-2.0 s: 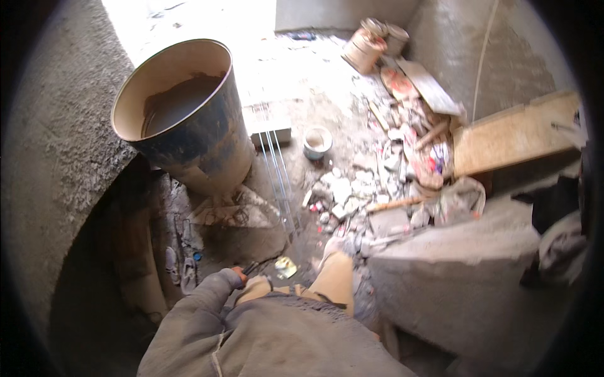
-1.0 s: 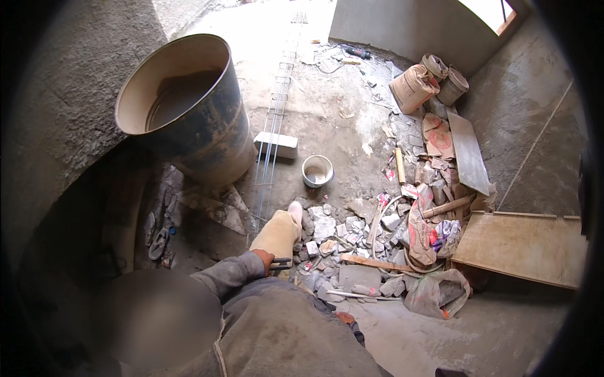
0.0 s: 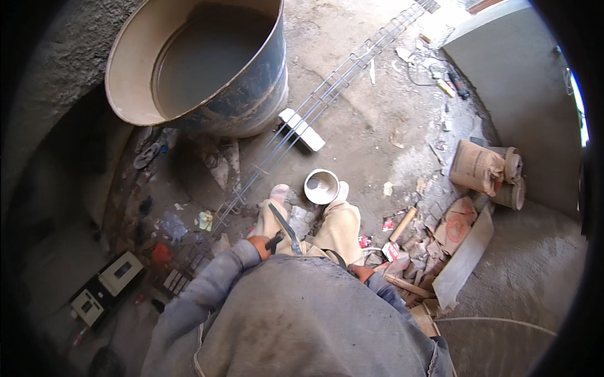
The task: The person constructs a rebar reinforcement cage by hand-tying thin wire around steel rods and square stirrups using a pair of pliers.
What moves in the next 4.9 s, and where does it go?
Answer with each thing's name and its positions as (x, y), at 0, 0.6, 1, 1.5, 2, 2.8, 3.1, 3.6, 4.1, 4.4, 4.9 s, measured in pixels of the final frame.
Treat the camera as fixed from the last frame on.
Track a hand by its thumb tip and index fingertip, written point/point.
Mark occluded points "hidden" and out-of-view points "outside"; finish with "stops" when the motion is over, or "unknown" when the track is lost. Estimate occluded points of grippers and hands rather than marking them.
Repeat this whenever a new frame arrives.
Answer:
small blue and white bucket: (321, 187) (323, 189) (333, 184) (368, 153) stops
metal pliers: (272, 242) (301, 325) (302, 332) (306, 330) (320, 311) (305, 208) (314, 195) (313, 171) (303, 175) stops
left hand: (271, 255)/(268, 249) (311, 319)/(308, 315) (307, 328)/(308, 326) (311, 325)/(313, 322) (320, 314)/(320, 314) (313, 208)/(310, 203) (321, 194)/(322, 192) (313, 171)/(315, 166) (318, 168)/(321, 165) (305, 147)/(307, 145) (265, 150)/(270, 131)
right hand: (350, 278)/(345, 270) (340, 198)/(346, 191) (351, 181)/(352, 179) (393, 160)/(398, 157) (389, 274)/(395, 270) (378, 167)/(380, 163) (377, 168)/(379, 165) (347, 161)/(348, 158) (338, 134)/(338, 129) (327, 129)/(323, 124) (312, 146)/(320, 122)

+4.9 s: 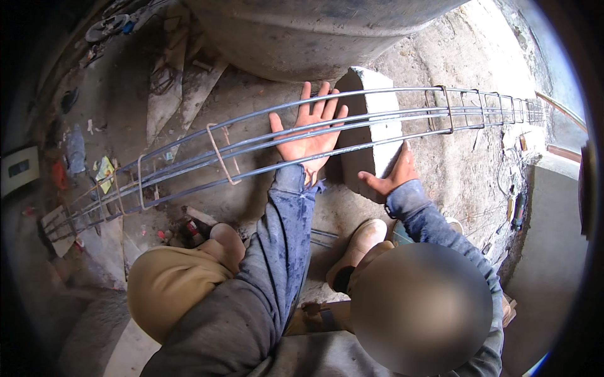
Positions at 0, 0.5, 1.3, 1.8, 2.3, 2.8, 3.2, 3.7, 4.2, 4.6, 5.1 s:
white concrete block: (370, 132) (372, 130) (406, 125) (412, 125) (414, 124) (412, 119) (416, 110) (418, 125) stops
long steel rebar cage: (316, 130) (321, 126) (331, 124) (328, 126) (315, 127) (309, 120) stops
rusty square stirrup: (224, 154) (224, 154) (224, 154) (224, 154) (224, 154) (224, 154) (224, 154) (224, 154) (229, 152) (270, 144) (360, 119)
left hand: (266, 113)/(309, 81) (282, 100)/(330, 78) (280, 97)/(330, 77) (281, 98)/(331, 78) (285, 100)/(328, 78) (363, 161)/(369, 163) (373, 187)/(380, 172) (196, 200)/(190, 122) (225, 183)/(221, 107) (271, 168)/(277, 92) (361, 143)/(370, 78)
right hand: (363, 175)/(408, 142) (375, 170)/(410, 140) (415, 158)/(442, 137) (424, 158)/(449, 135) (427, 152)/(449, 133) (432, 138)/(454, 119) (420, 150)/(425, 127) (352, 234)/(340, 225) (360, 219)/(348, 210) stops

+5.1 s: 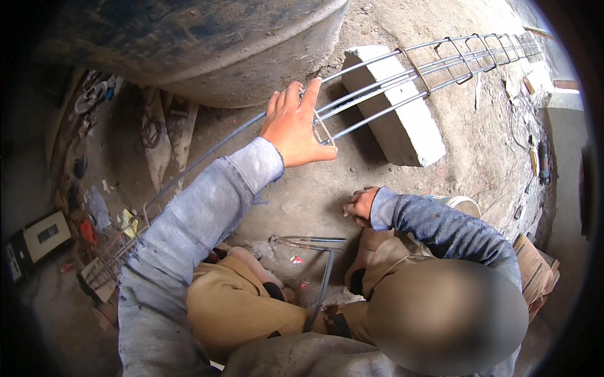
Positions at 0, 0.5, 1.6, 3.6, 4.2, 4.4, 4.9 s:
thin tie wire: hidden hidden hidden (506, 235) (389, 246) (337, 239) (339, 235)
left hand: (327, 147)/(313, 78) (319, 152)/(301, 84) unknown
right hand: (360, 220)/(348, 212) (358, 219)/(345, 212) (361, 224)/(351, 215) (526, 202)/(524, 193) (393, 255)/(381, 246) (364, 245)/(352, 243) (373, 243)/(363, 244)

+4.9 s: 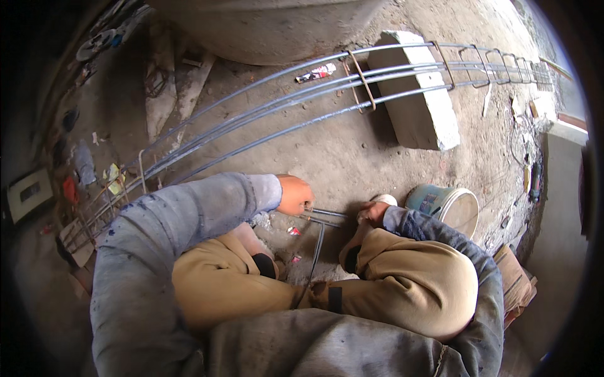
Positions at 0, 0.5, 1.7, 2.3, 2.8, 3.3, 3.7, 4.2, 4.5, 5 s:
thin tie wire: (340, 210) (340, 201) (363, 169) (386, 149) (387, 133) (386, 131) (382, 118) (372, 110) (364, 102) (365, 104)
left hand: (299, 209)/(304, 207) (311, 207)/(315, 202) (361, 170)/(343, 171) (388, 141)/(374, 147) (391, 122)/(378, 122) (390, 117)/(386, 113) (381, 104)/(380, 101) (360, 85)/(367, 70) (370, 91)/(379, 73) (365, 89)/(369, 79)
right hand: (370, 225)/(360, 224) (369, 209)/(356, 202) (366, 173)/(360, 176) (393, 149)/(380, 163) (380, 141)/(371, 141) (386, 133)/(377, 152) (384, 129)/(380, 125) (378, 122)/(370, 115) (368, 107)/(360, 100) (368, 113)/(362, 102)

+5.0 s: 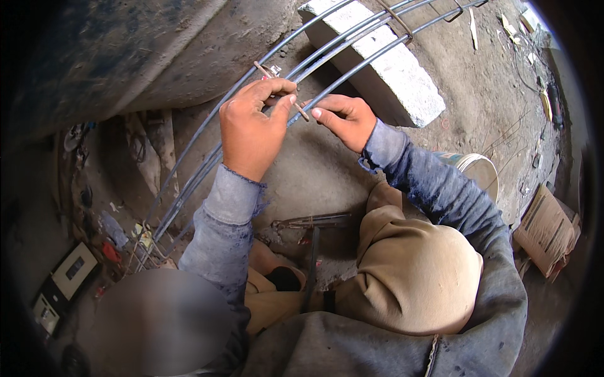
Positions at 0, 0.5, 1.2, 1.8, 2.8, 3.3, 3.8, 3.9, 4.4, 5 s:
rusty square stirrup: (282, 90) (281, 89) (280, 88) (283, 88) (281, 88) (277, 89) (280, 88) (280, 88) (284, 83) (288, 78)
thin tie wire: (308, 106) (302, 107) (309, 117) (309, 118) (304, 117) (299, 116) (302, 116) (302, 115) (307, 111) (312, 109)
left hand: (290, 98)/(289, 84) (292, 102)/(291, 93) (307, 137)/(309, 133) (303, 129)/(294, 122) (295, 112)/(299, 107) (291, 109)/(281, 99) (292, 104)/(258, 101) (293, 108)/(261, 104) (306, 117)/(287, 116) (311, 116)/(294, 119)
right hand: (312, 116)/(306, 104) (308, 120)/(307, 106) (309, 118)/(310, 118) (313, 117)/(314, 116) (311, 122)/(313, 117) (307, 122)/(307, 114) (309, 120)/(312, 116) (307, 121)/(308, 114) (313, 120)/(313, 116) (318, 114)/(315, 105)

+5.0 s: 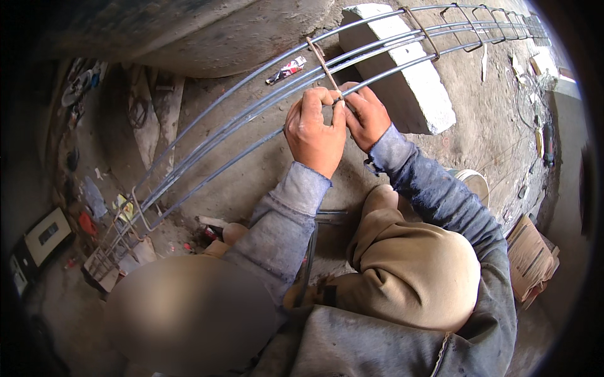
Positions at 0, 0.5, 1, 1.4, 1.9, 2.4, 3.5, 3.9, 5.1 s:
rusty square stirrup: (324, 66) (316, 71) (317, 71) (314, 68) (312, 57) (317, 59) (331, 67) stops
thin tie wire: (341, 99) (341, 98) (341, 97) (348, 107) (328, 68) (342, 75) (360, 99) (367, 110) (354, 143)
left hand: (339, 105)/(327, 102) (339, 104)/(326, 100) (339, 103)/(332, 95) (337, 105)/(332, 87) (335, 83)/(329, 71) (336, 79)/(333, 78) (347, 131)/(348, 122) (360, 151)/(363, 135) (344, 106)/(360, 108)
right hand: (343, 106)/(341, 97) (341, 108)/(345, 107) (342, 109)/(340, 103) (366, 132)/(367, 126) (333, 64)/(319, 48) (350, 99)/(355, 85) (363, 91)/(371, 90) (366, 90)/(373, 95) (321, 217)/(321, 210)

